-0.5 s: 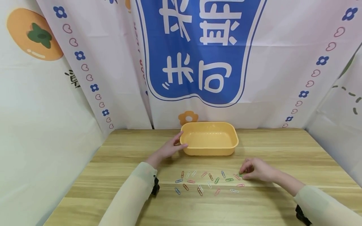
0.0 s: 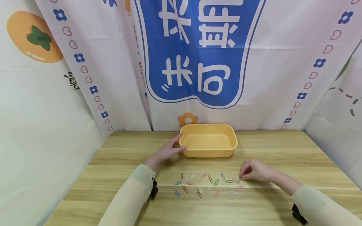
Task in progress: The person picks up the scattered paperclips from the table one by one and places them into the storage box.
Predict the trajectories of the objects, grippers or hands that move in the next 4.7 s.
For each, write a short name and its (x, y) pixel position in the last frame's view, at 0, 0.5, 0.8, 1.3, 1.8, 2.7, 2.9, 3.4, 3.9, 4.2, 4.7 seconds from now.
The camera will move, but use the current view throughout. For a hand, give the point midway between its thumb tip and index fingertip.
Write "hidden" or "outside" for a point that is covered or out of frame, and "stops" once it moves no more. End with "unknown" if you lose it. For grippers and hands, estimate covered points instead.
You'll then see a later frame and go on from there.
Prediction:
green paperclip: (240, 179) (238, 178) (238, 177) (242, 172) (244, 161) (217, 132) (210, 132) (203, 136) (200, 143) stops
right hand: (235, 178) (235, 177) (235, 176) (238, 172) (240, 160) (215, 132) (207, 132) (200, 136) (204, 133) (212, 137) (224, 157)

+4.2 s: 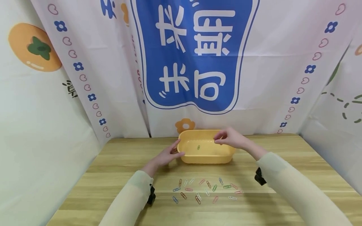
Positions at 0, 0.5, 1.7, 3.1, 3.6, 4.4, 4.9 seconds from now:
green paperclip: (227, 186) (227, 186) (226, 187) (223, 164) (219, 145) (207, 135) (205, 141)
right hand: (209, 141) (221, 161) (221, 187) (219, 163) (215, 145) (204, 135) (202, 140)

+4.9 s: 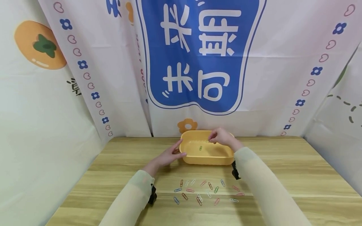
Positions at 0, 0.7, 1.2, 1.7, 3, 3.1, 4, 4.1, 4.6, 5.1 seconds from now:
pink paperclip: (236, 188) (236, 188) (236, 188) (236, 188) (235, 189) (235, 189) (235, 168) (234, 164) (228, 142) (218, 137)
right hand: (204, 140) (212, 148) (230, 168) (231, 186) (231, 189) (231, 187) (229, 167) (229, 163) (224, 142) (213, 137)

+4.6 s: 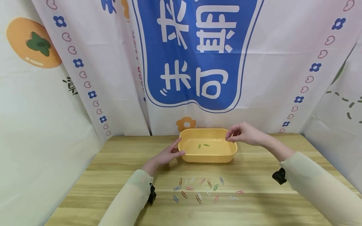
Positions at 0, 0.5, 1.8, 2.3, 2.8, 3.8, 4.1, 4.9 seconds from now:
pink paperclip: (227, 141) (216, 136) (206, 145) (206, 149) stops
right hand: (222, 140) (211, 135) (201, 143) (208, 149) (219, 162) (218, 181) stops

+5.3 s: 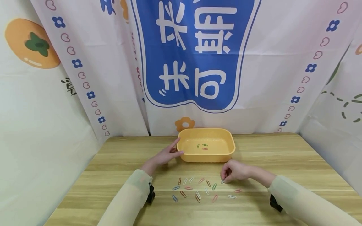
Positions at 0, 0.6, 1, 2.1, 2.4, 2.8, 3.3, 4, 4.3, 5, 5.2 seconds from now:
blue paperclip: (223, 181) (223, 182) (222, 182) (226, 153) (222, 145) (213, 133) (209, 133) (206, 141) (207, 144) stops
right hand: (219, 181) (220, 181) (218, 181) (222, 153) (218, 145) (209, 133) (206, 132) (202, 141) (203, 142) (208, 141) (211, 144)

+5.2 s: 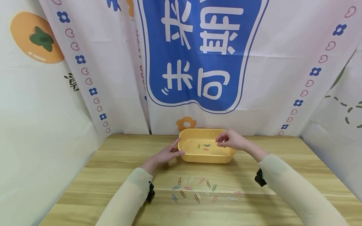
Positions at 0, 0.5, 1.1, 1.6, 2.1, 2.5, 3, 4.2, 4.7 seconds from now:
pink paperclip: (238, 192) (238, 192) (238, 192) (237, 192) (238, 194) (237, 192) (237, 193) (232, 160) (221, 142)
right hand: (212, 144) (225, 161) (233, 188) (233, 191) (233, 192) (232, 192) (232, 193) (227, 160) (216, 142)

